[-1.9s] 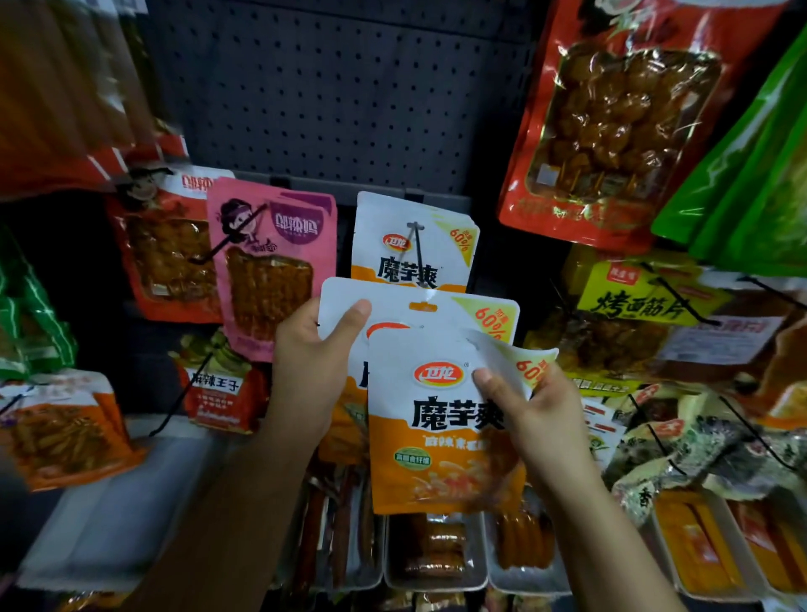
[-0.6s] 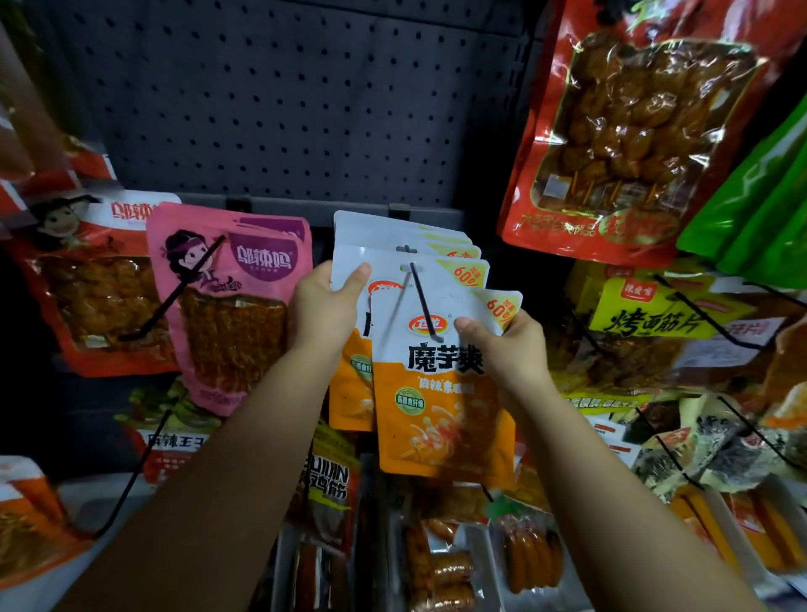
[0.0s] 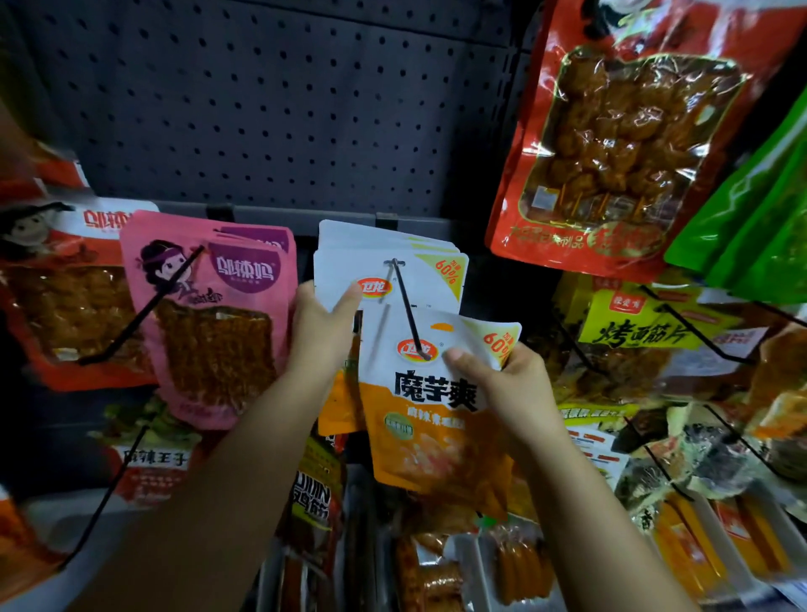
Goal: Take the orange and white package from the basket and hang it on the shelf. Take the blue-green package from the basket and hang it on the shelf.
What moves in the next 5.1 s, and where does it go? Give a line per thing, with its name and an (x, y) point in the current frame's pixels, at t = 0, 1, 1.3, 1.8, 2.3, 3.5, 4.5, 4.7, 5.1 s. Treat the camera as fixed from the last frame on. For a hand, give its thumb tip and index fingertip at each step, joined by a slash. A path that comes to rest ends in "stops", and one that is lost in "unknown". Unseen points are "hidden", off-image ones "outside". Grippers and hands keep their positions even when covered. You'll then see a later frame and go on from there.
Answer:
orange and white snack package: (376, 322) (389, 295) (389, 295) (389, 295) hidden hidden hidden hidden hidden
orange and white snack package: (436, 404) (411, 472) (401, 446) (388, 371) (383, 337) (370, 291) stops
left hand: (351, 280)/(332, 277) (349, 364)/(360, 345) (348, 357)/(357, 349) (342, 302)/(343, 296) (338, 263)/(329, 261) (384, 466)/(371, 428) outside outside outside
right hand: (448, 352)/(452, 350) (494, 346)/(474, 347) (476, 349)/(465, 356) (454, 324)/(460, 334) (439, 283)/(443, 295) (465, 459)/(477, 430) outside outside outside

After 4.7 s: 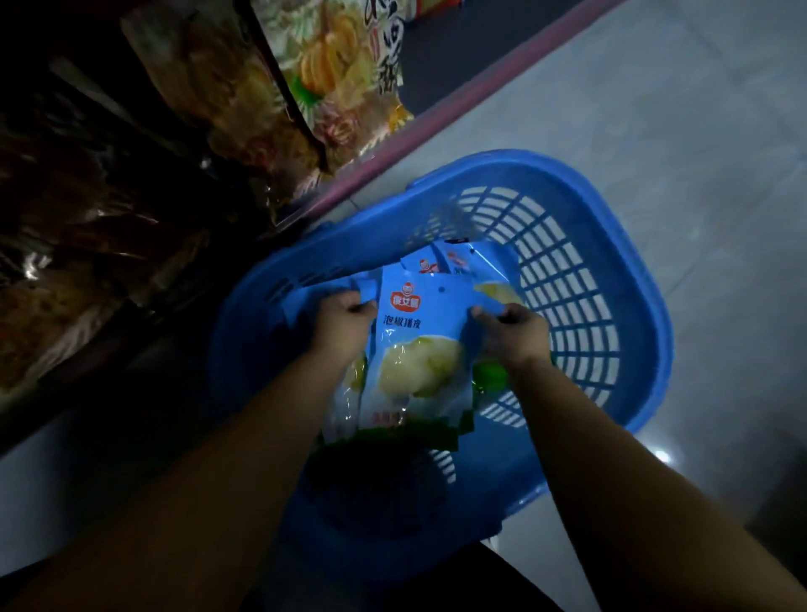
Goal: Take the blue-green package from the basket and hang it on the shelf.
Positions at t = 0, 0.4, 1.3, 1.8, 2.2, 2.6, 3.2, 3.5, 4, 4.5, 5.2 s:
blue-green snack package: (347, 353) (370, 359) hidden hidden hidden hidden hidden hidden hidden hidden hidden
blue-green snack package: (419, 360) (515, 399) hidden hidden hidden hidden hidden hidden hidden hidden hidden
left hand: (371, 303)/(381, 310) (325, 307)/(339, 306) unknown
right hand: (471, 309)/(484, 319) (570, 335)/(560, 331) unknown

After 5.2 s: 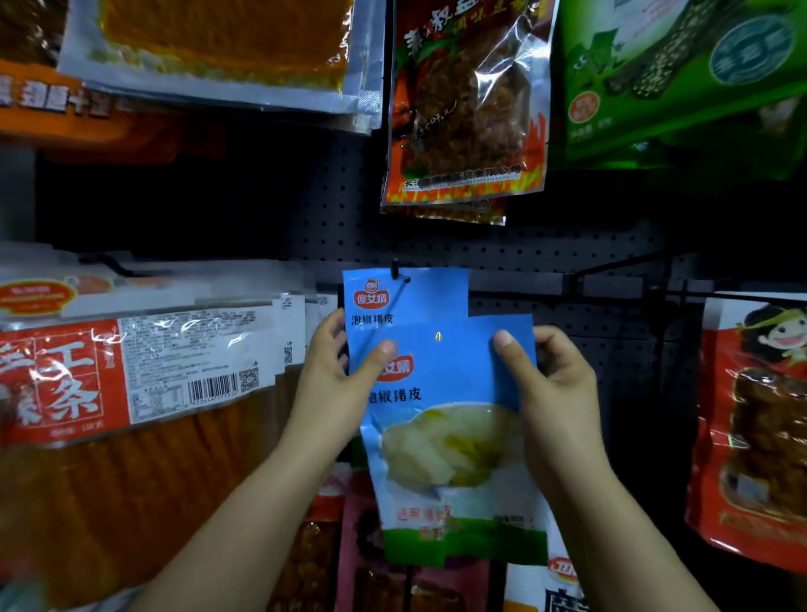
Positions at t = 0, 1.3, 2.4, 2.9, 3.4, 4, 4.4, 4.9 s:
blue-green snack package: (451, 439) (395, 418) (406, 363) (410, 356) (402, 356) (399, 407) stops
left hand: (391, 337)/(365, 306) (341, 301)/(336, 298) (378, 333)/(366, 328) (385, 361)/(357, 337) (362, 398)/(346, 393) outside unknown
right hand: (499, 332)/(501, 347) (463, 294)/(460, 318) (452, 346)/(471, 351) (454, 374)/(463, 404) (436, 401)/(439, 424) outside unknown

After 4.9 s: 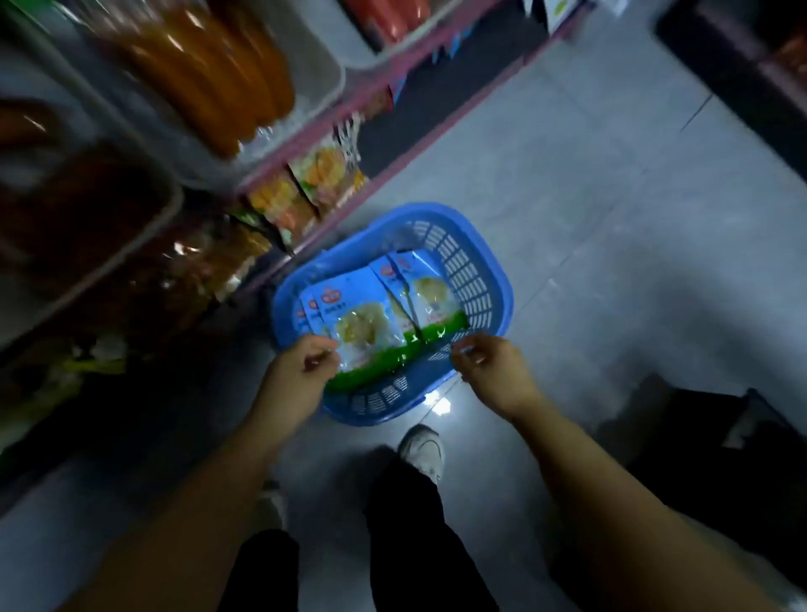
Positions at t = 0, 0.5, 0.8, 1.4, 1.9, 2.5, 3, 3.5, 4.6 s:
blue-green snack package: (359, 324) (373, 323) (376, 323) (350, 318) (350, 329) hidden hidden hidden hidden
blue-green snack package: (429, 295) (424, 297) (424, 299) (412, 310) (427, 309) hidden hidden hidden hidden
left hand: (334, 362)/(338, 352) (360, 307)/(354, 302) (364, 311)/(362, 310) (342, 296)/(347, 295) (330, 303)/(334, 306) unknown
right hand: (454, 350)/(453, 357) (419, 297)/(428, 284) (421, 294)/(428, 298) (399, 320)/(426, 284) (437, 281)/(438, 274) unknown

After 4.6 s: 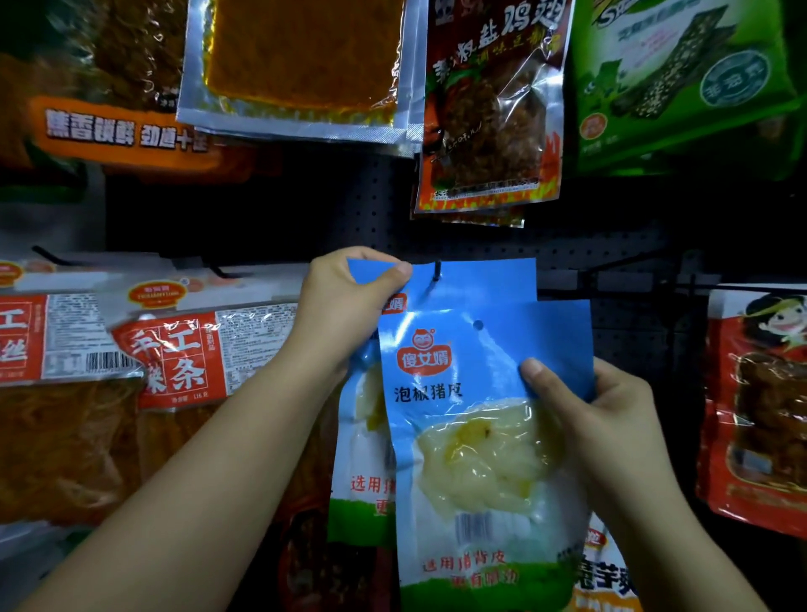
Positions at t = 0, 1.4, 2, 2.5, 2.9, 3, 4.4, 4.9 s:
blue-green snack package: (391, 391) (442, 286) hidden hidden hidden hidden hidden hidden
blue-green snack package: (485, 457) (461, 420) (442, 391) (435, 397) (436, 368) (434, 363) (438, 347) (439, 364)
left hand: (407, 263)/(403, 271) (428, 329)/(426, 319) (400, 263)/(396, 255) (398, 275)/(393, 267) (406, 279)/(395, 271) (408, 279)/(396, 275) (409, 367)/(384, 351) (429, 567)/(440, 553)
right hand: (525, 362)/(529, 377) (518, 339)/(501, 334) (506, 265)/(485, 289) (493, 280)/(474, 298) (491, 298)/(489, 335) (487, 296)/(492, 331) (469, 375)/(470, 389) (528, 598)/(525, 589)

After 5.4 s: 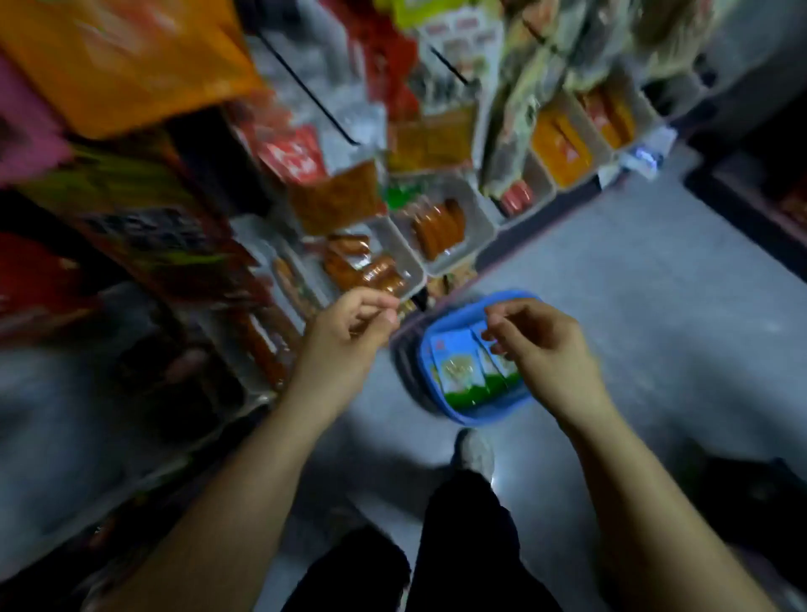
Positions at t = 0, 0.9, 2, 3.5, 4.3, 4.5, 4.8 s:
left hand: (391, 315)/(402, 310) (453, 360)/(438, 353) (457, 345)/(456, 347) unknown
right hand: (488, 319)/(484, 323) (499, 356)/(505, 344) (499, 341)/(507, 339) unknown

